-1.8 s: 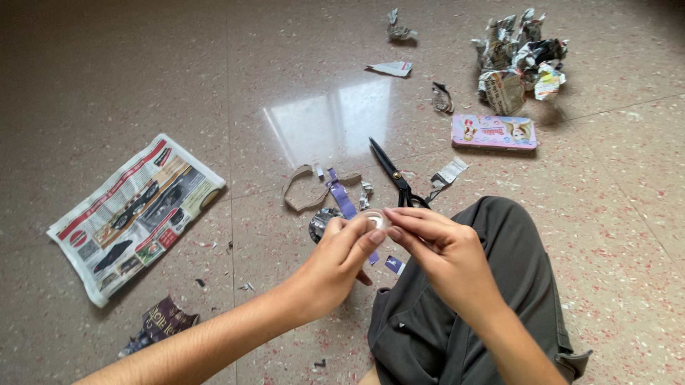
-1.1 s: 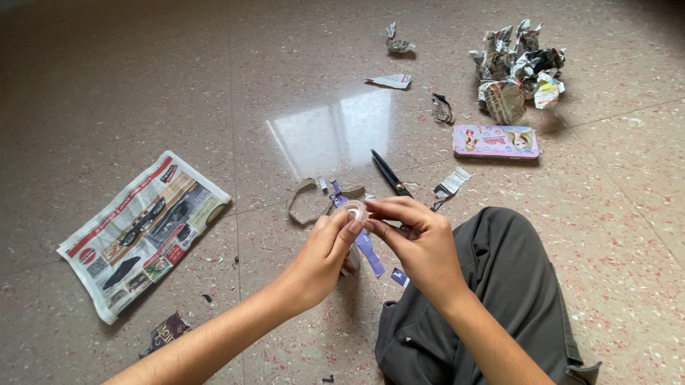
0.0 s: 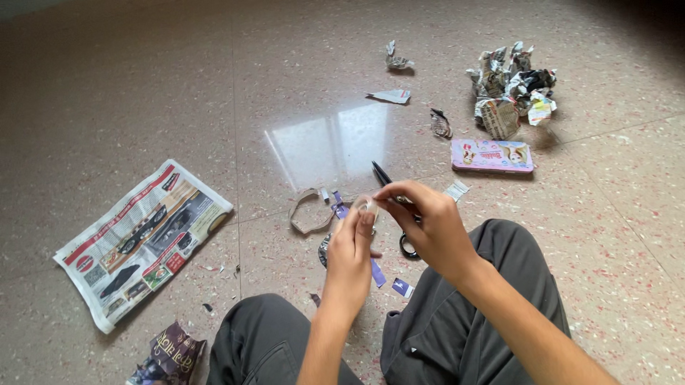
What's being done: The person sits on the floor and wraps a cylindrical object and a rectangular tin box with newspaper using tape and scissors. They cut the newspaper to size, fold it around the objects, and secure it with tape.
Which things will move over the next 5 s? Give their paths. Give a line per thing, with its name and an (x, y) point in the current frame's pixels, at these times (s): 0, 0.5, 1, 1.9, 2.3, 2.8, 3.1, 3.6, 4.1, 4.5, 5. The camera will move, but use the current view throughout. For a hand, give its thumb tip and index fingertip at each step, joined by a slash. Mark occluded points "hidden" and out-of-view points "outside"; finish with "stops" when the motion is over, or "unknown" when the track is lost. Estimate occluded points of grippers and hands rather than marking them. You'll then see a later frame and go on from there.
roll of clear tape: (365, 207) (375, 253) (388, 266) hidden hidden (412, 282) (372, 253) (382, 252) (369, 281) stops
black scissors: (390, 187) (390, 187) (390, 187) (390, 187) (390, 187) (404, 208) (435, 202) (495, 241) (474, 249) (431, 202) (368, 239)
left hand: (369, 215)/(368, 198) (370, 256)/(377, 268) (385, 266)/(385, 270) (409, 292)/(397, 272) (417, 297)/(411, 294) (398, 262)/(394, 254) (371, 232)/(370, 224) (388, 225)/(389, 215) (397, 200)/(397, 200) (326, 220)/(317, 211) (331, 274)/(310, 265)
right hand: (385, 208)/(383, 192) (391, 248)/(389, 230) (402, 264)/(396, 251) (423, 282)/(399, 255) (435, 223)/(430, 208) (399, 242)/(410, 246) (459, 241)/(460, 250) (554, 306)/(544, 239) (517, 291)/(525, 254) (432, 224)/(453, 221) (385, 246)/(383, 242)

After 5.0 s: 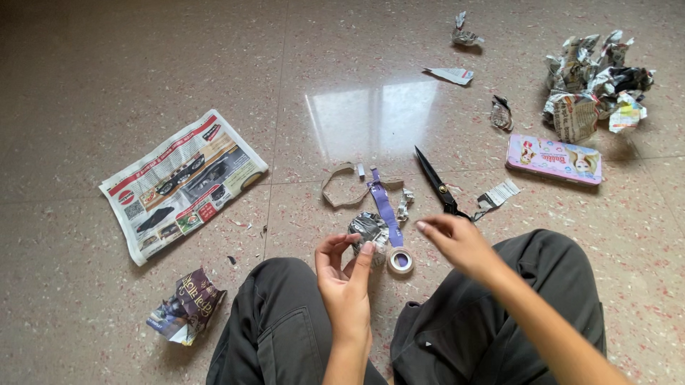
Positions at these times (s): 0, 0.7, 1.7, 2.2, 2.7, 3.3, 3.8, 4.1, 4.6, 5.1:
left hand: (368, 248)/(347, 235) (347, 259)/(344, 257) (348, 251)/(348, 247) (346, 252)/(350, 248) (348, 253)/(353, 252) (351, 254)/(369, 256) (353, 253)/(371, 247) (325, 233)/(331, 209) (331, 208)/(347, 187) (328, 230)/(339, 215)
right hand: (423, 230)/(420, 226) (402, 256)/(398, 253) (375, 214)/(383, 218) (375, 217)/(383, 222) (379, 219)/(388, 222) (382, 218)/(390, 230) (387, 226)/(375, 225) (394, 186)/(374, 181) (370, 176)/(348, 183) (396, 199)/(378, 200)

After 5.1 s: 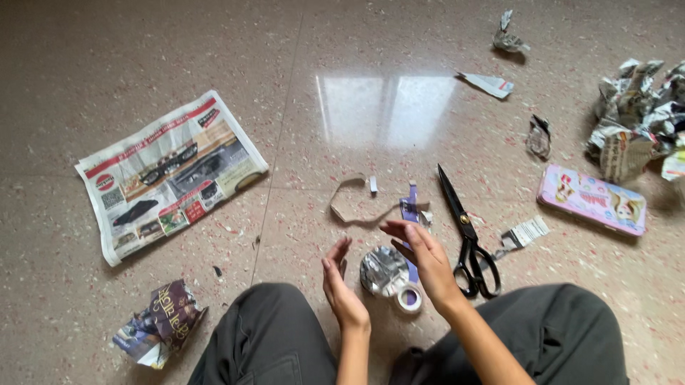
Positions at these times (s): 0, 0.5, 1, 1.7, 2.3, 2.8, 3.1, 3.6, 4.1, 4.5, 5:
newspaper-wrapped cylinder: (383, 272) (386, 268) (391, 268) (365, 276) (363, 285) (363, 289) (347, 287) (351, 282) (428, 196) (444, 136) (366, 210)
left hand: (330, 260)/(344, 239) (377, 267)/(355, 244) (350, 261)/(372, 237) (331, 266)/(364, 239) (325, 281)/(361, 253) (311, 283)/(347, 254) (290, 288)/(324, 254) (299, 286)/(337, 250) (320, 275)/(349, 238) (337, 262)/(366, 234) (333, 229)/(290, 186)
right hand: (412, 233)/(390, 228) (399, 256)/(384, 241) (417, 246)/(389, 252) (389, 325)/(397, 279) (376, 361)/(422, 296) (407, 332)/(402, 306) (422, 344)/(424, 292) (413, 317)/(418, 276) (424, 258)/(422, 222) (497, 182)/(441, 166) (435, 212)/(430, 182)

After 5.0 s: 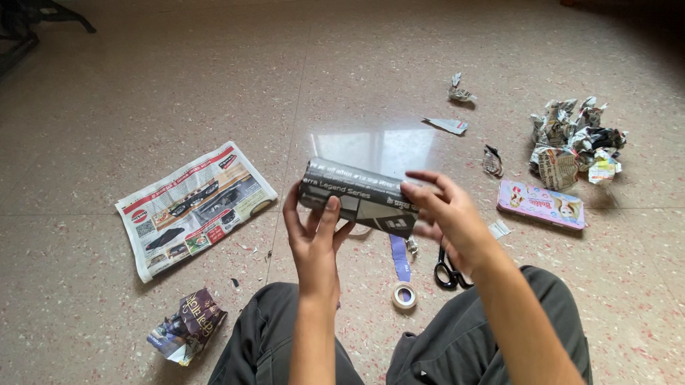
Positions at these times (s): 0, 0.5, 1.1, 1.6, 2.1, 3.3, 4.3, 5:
newspaper-wrapped cylinder: (360, 198) (358, 217) (370, 217) (381, 203) (383, 177) (360, 144) (397, 137) (416, 143)
left hand: (337, 204)/(302, 183) (305, 230)/(303, 223) (322, 229)/(308, 220) (333, 203)/(320, 186) (338, 197)/(303, 168) (306, 179)/(289, 150) (359, 200)/(334, 180) (379, 201)/(349, 173)
right hand: (407, 187)/(405, 176) (409, 225)/(410, 195) (427, 225)/(427, 189) (423, 241)/(437, 176) (431, 196)/(437, 143) (424, 174)/(450, 90) (435, 165)/(469, 87) (423, 178)/(470, 94)

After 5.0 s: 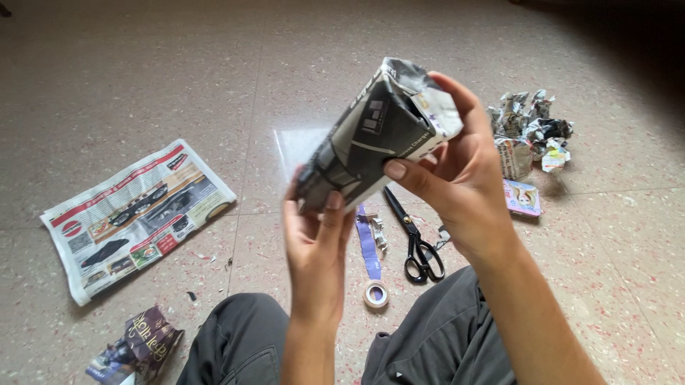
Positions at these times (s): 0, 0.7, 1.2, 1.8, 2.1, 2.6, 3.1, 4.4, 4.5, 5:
newspaper-wrapped cylinder: (377, 137) (350, 204) (371, 167) (335, 230) (318, 244) (303, 270) (301, 274) (335, 146) (335, 142) (318, 129)
left hand: (340, 201)/(309, 170) (301, 195)/(317, 176) (316, 196)/(296, 167) (262, 237)/(267, 206) (274, 246)/(300, 216) (270, 258)/(312, 231) (268, 262)/(308, 240) (347, 284)/(349, 278) (354, 284)/(356, 280) (340, 265)/(338, 258)
right hand: (384, 175)/(431, 83) (384, 249)/(390, 158) (442, 183)/(443, 129) (389, 273)/(404, 213) (369, 291)/(388, 240) (367, 279)/(337, 321) (333, 320)/(342, 282) (329, 175)/(346, 147) (329, 169)/(346, 143) (349, 160)/(355, 139)

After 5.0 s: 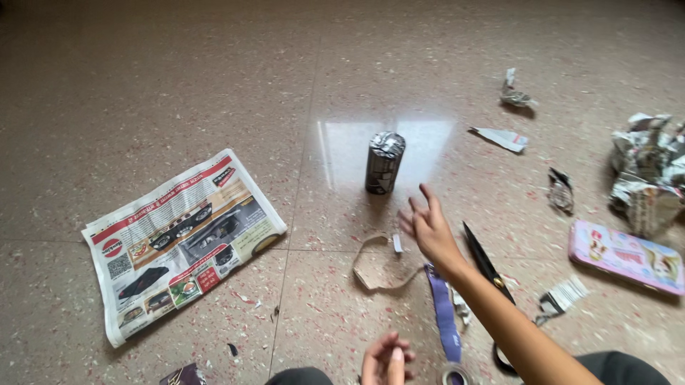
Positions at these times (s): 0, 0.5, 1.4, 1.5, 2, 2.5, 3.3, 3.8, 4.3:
roll of clear tape: (456, 376) (456, 376) (456, 376) (456, 376) (456, 376) (434, 365) (398, 347) (344, 346) (301, 315)
black scissors: (493, 277) (493, 277) (493, 277) (493, 277) (493, 277) (493, 277) (493, 277) (544, 329) outside
pink Barbie tin box: (627, 257) (627, 257) (627, 257) (627, 257) (627, 257) (627, 257) (627, 257) (627, 257) (615, 269)
purple paper strip: (444, 312) (444, 312) (444, 312) (444, 312) (444, 312) (426, 295) outside stops
curled beige paper strip: (383, 263) (383, 263) (383, 263) (383, 263) (383, 263) (384, 287) outside stops
left hand: (396, 338)/(393, 326) outside/(471, 376) (445, 367)/(457, 358) (444, 369)/(454, 362) outside/(451, 377) outside (406, 370)/(391, 349) (374, 362)/(353, 324) (313, 333)/(309, 300)
right hand: (418, 215)/(425, 187) outside/(458, 336) (474, 379)/(463, 352) (475, 384)/(466, 363) (482, 340)/(481, 330) (424, 304)/(425, 280) (433, 313)/(433, 308) (511, 321)/(499, 282) (581, 300)/(566, 287)

